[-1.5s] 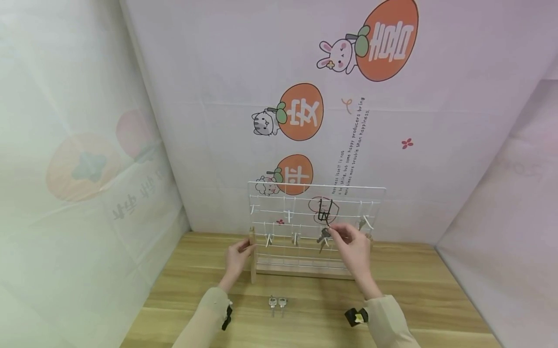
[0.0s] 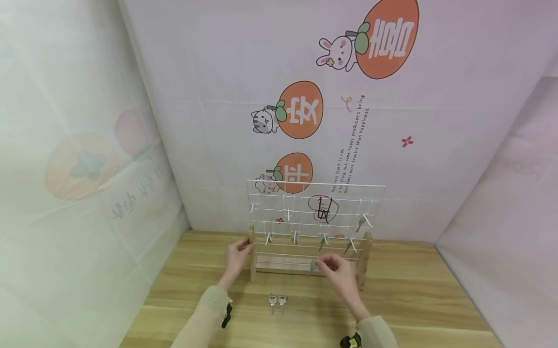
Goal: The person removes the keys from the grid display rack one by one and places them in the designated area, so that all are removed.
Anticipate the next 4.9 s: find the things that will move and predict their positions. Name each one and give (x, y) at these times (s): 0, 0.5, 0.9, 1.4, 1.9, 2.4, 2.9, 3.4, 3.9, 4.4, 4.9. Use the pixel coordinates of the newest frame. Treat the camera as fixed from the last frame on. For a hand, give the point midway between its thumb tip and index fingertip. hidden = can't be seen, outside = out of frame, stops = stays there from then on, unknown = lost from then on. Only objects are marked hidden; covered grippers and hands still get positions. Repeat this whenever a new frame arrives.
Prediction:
silver key: (313, 267) (311, 280) (308, 286) (302, 296) (299, 302) (296, 302) stops
right hand: (323, 262) (320, 275) (317, 282) (311, 289) (307, 294) (303, 296) (301, 295) stops

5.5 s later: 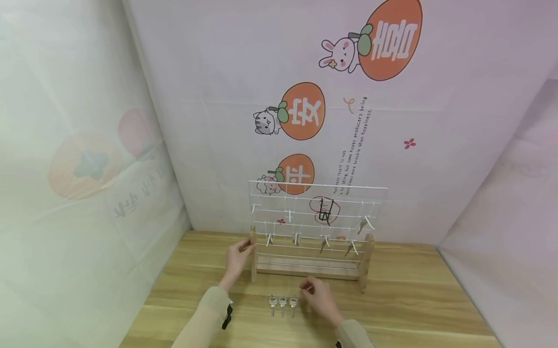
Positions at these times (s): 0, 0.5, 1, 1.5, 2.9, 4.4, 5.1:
right hand: (306, 291) (311, 278) (323, 263) (343, 248) (375, 228) (373, 223) (372, 224)

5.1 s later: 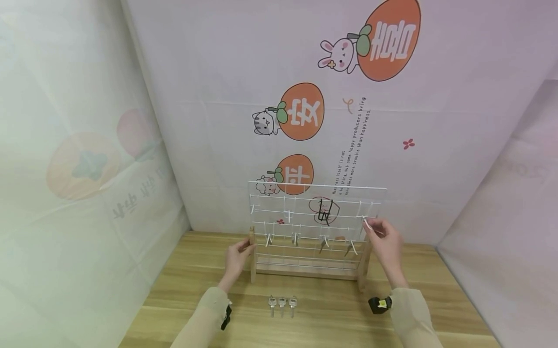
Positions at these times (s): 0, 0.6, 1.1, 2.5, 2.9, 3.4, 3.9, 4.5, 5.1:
silver key: (363, 227) (362, 230) (362, 232) (364, 244) (357, 257) (344, 270) (336, 279) (331, 288) (322, 298)
right hand: (371, 224) (373, 227) (374, 228) (377, 239) (368, 251) (353, 265) (345, 275) (338, 283) (329, 291)

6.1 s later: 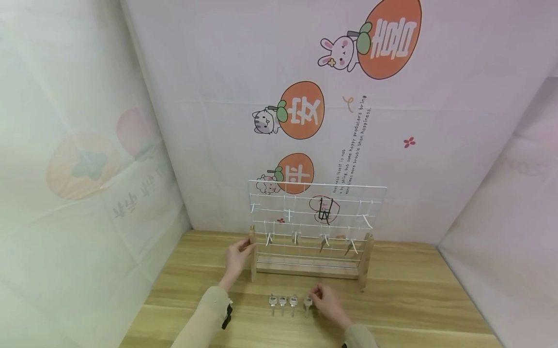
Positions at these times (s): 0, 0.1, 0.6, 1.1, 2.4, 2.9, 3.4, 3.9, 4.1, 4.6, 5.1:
right hand: (315, 296) (314, 297) (311, 297) (311, 296) (312, 296) (312, 295) (312, 296) (313, 296) (313, 296) (310, 289) (302, 275)

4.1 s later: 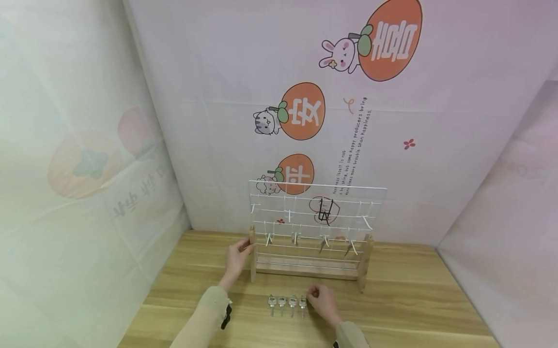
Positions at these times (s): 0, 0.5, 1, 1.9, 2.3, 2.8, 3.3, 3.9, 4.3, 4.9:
right hand: (313, 296) (310, 289) (301, 276) (285, 256) (280, 251) (277, 242) stops

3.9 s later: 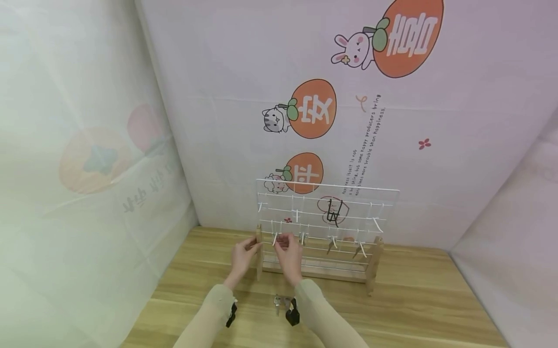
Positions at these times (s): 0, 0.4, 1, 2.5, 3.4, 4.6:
silver key: (277, 239) (277, 239) (274, 244) (273, 252) (284, 267) (312, 291)
right hand: (281, 239) (282, 239) (283, 239) (280, 249) (292, 264) (320, 287)

